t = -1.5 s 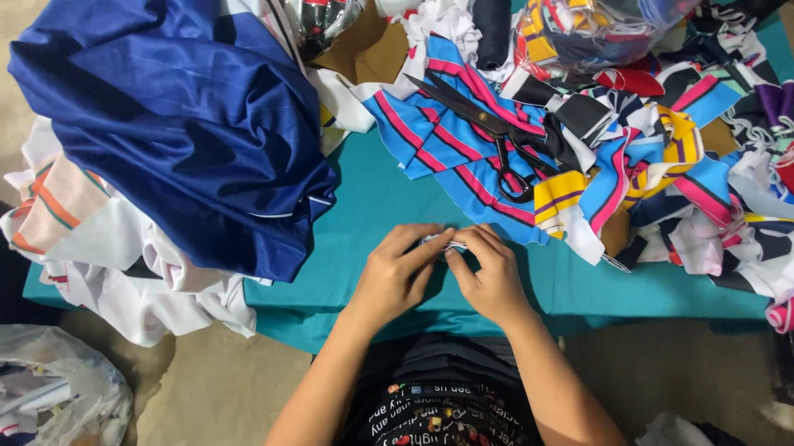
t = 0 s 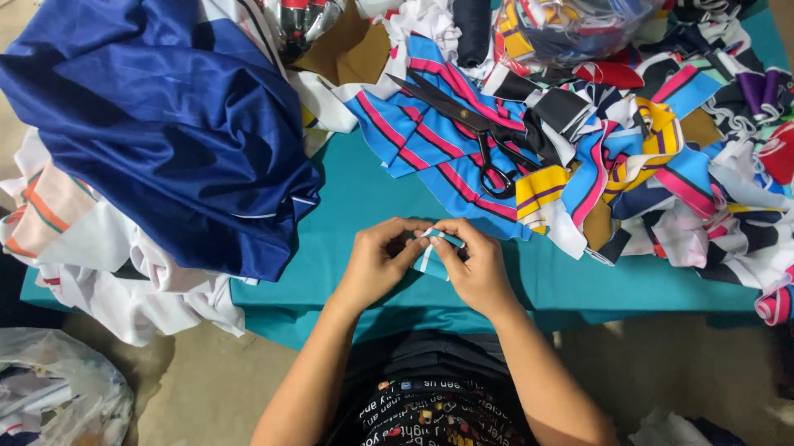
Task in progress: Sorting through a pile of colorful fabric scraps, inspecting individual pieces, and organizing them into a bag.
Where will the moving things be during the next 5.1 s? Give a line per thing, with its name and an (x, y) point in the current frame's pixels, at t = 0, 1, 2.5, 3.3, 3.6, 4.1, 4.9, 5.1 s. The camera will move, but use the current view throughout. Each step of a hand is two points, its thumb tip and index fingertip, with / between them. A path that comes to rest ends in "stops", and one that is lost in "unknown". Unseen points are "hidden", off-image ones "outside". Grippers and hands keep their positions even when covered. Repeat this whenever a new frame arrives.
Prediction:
teal and white fabric strip: (432, 253) (431, 246) (424, 246) (495, 208) (483, 211) (722, 155) outside outside
left hand: (427, 239)/(432, 226) (420, 242)/(425, 230) (404, 243)/(420, 248) (502, 215)/(514, 201) (483, 213)/(490, 199) (488, 190)/(478, 193) (491, 202)/(486, 203) (501, 200)/(499, 206)
right hand: (437, 236)/(432, 236) (438, 242)/(433, 233) (435, 242)/(434, 232) (507, 216)/(522, 203) (493, 216)/(501, 206) (697, 169)/(657, 202) (643, 175)/(647, 170) (651, 219)/(650, 215)

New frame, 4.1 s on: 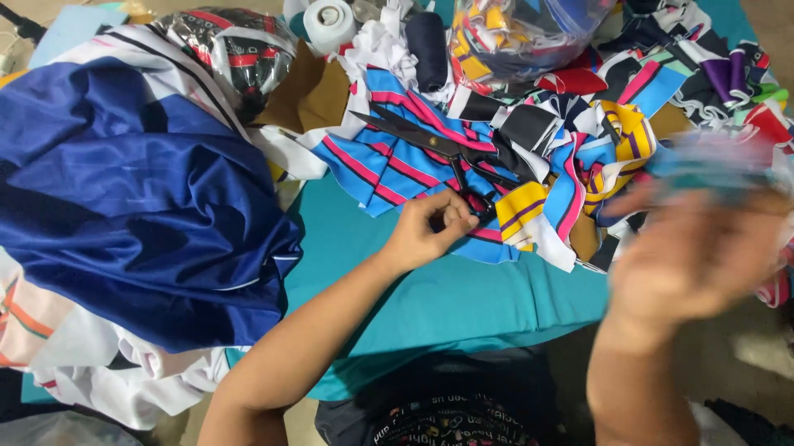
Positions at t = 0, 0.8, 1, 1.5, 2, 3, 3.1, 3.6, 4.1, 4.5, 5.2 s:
teal and white fabric strip: (707, 170) (553, 12) stops
long black and white fabric strip: (527, 126) (527, 126) (527, 126) (527, 126) (532, 141) (514, 149) (517, 154) (510, 156) (500, 158) (510, 142) (478, 226)
blue fabric strip with pink edge: (566, 186) (566, 186) (566, 186) (566, 186) (566, 186) (566, 186) (566, 186) (593, 122) (564, 123) stops
left hand: (475, 220)/(466, 225) (481, 230)/(476, 231) (490, 227)/(489, 233) (537, 142)/(558, 106) (542, 158)/(552, 131) (516, 173)/(514, 166) (518, 181)/(517, 174) (495, 129)/(499, 118) (476, 135)/(478, 127) (493, 137)/(499, 135) (438, 198)/(454, 213)
right hand: (684, 188)/(649, 221) (630, 185)/(633, 179) (644, 224)/(643, 220) (595, 240)/(595, 240) (591, 241)/(587, 244) (551, 222)/(554, 191) (535, 219)/(549, 170) (673, 162)/(733, 116) (614, 178)/(619, 152) (592, 183)/(598, 153) (489, 237)/(450, 226)

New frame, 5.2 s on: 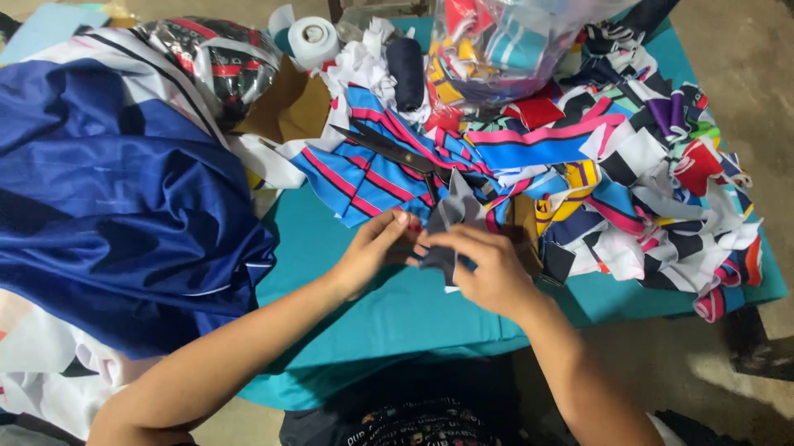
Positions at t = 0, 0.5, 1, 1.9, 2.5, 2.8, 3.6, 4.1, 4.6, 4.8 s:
long black and white fabric strip: (444, 242) (382, 260) (398, 292) (422, 286) (427, 268) (425, 299) (406, 331) (391, 310) (399, 304) (439, 287)
black fabric scrap with white end: (469, 217) (469, 217) (495, 207) (547, 202) (507, 201) (507, 201) hidden hidden hidden hidden
left hand: (407, 213)/(423, 228) (381, 208)/(394, 189) (413, 238)/(437, 236) (464, 232)/(464, 224) (420, 293)/(411, 247) (434, 336)/(441, 338) (413, 307)/(411, 312) (369, 273)/(380, 259) (353, 271)/(381, 255) (413, 330)/(429, 360)
right hand: (453, 252)/(416, 240) (439, 279)/(435, 243) (532, 212)/(536, 205) (600, 143)/(629, 101) (443, 252)/(419, 215) (425, 271)/(410, 235) (421, 337)/(414, 279) (401, 314)/(396, 308) (411, 327)/(395, 310) (444, 275)/(426, 248)

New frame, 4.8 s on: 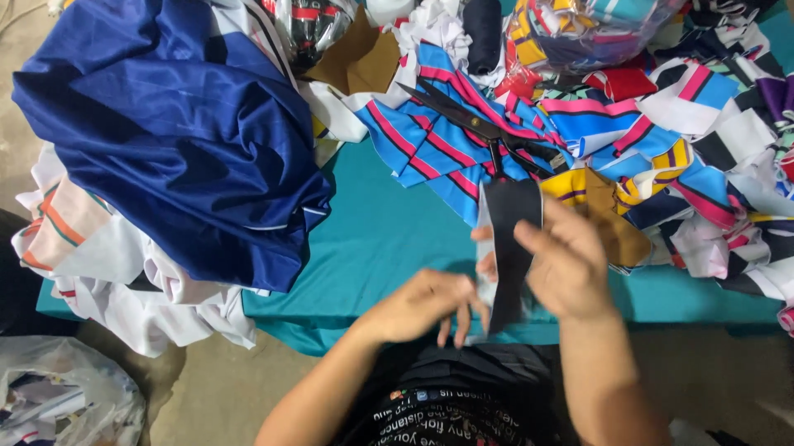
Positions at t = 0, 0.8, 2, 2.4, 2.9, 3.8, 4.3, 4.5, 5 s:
long black and white fabric strip: (509, 242) (440, 161) (401, 152) (414, 191) (418, 182) (430, 176) stops
left hand: (473, 285)/(484, 319) (395, 132)/(410, 125) (348, 108)/(370, 110) (364, 156)/(378, 114) (399, 158)/(402, 156) (425, 171)/(431, 154) (417, 165)/(424, 159) (409, 159)/(421, 155) (425, 170)/(427, 165)
right hand: (518, 228)/(499, 201) (454, 155)/(441, 147) (429, 181)/(435, 179) (426, 193)/(421, 186) (429, 183)/(424, 173) (439, 177)/(431, 153) (436, 171)/(437, 157) (438, 170)/(438, 155) (440, 159)/(441, 153)

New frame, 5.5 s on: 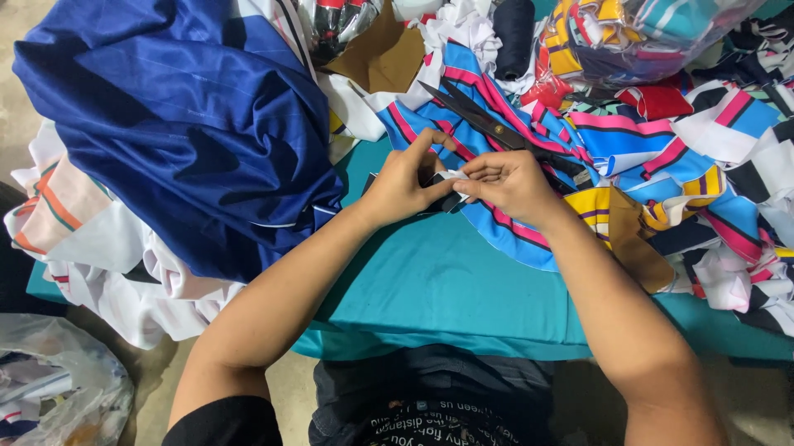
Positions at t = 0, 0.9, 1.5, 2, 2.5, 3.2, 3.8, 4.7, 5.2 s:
long black and white fabric strip: (447, 192) (448, 188) (449, 178) (483, 154) (495, 153) (499, 146) (488, 150) (498, 152) (443, 187)
left hand: (456, 183)/(453, 148) (452, 171)/(453, 166) (450, 170)/(449, 164) (440, 173)/(445, 170) (436, 180)/(432, 189) (432, 178)/(425, 172) (423, 180)/(422, 176) (419, 190)/(417, 190) (422, 185)/(424, 187)
right hand: (456, 186)/(458, 173) (461, 171)/(461, 168) (470, 156)/(471, 152) (565, 103)/(557, 105) (593, 93)/(587, 90) (584, 95)/(580, 89) (579, 96)/(579, 90) (592, 94)/(589, 88) (463, 150)/(457, 152)

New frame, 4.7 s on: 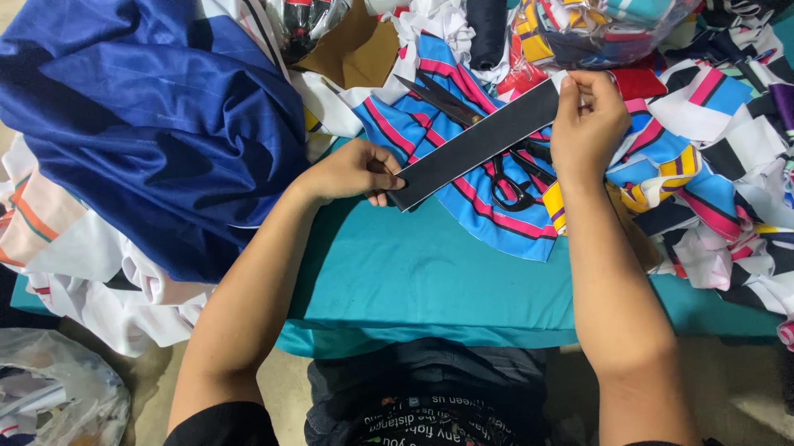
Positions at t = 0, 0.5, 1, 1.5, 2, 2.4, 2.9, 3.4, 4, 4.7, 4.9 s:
long black and white fabric strip: (478, 144) (424, 182) (421, 179) (419, 181) (423, 173) (426, 187) (427, 167) (425, 164) (428, 168) (430, 166) (434, 158)
left hand: (402, 186)/(399, 186) (403, 181)/(407, 183) (410, 167)/(406, 184) (418, 179)/(412, 180) (408, 163)/(411, 163) (403, 165)/(405, 165) (398, 152)/(406, 148) (406, 164)/(412, 158) (409, 170)/(414, 161) (409, 170)/(415, 169) (407, 159)/(412, 156)
right hand: (568, 81)/(565, 75) (441, 144)/(435, 146) (413, 176)/(402, 181) (424, 180)/(413, 166) (421, 176)/(426, 175) (429, 184)/(437, 187) (431, 168)/(434, 173) (442, 171)/(440, 168) (448, 174)/(443, 164) (453, 159)/(449, 160) (461, 150)/(459, 154)

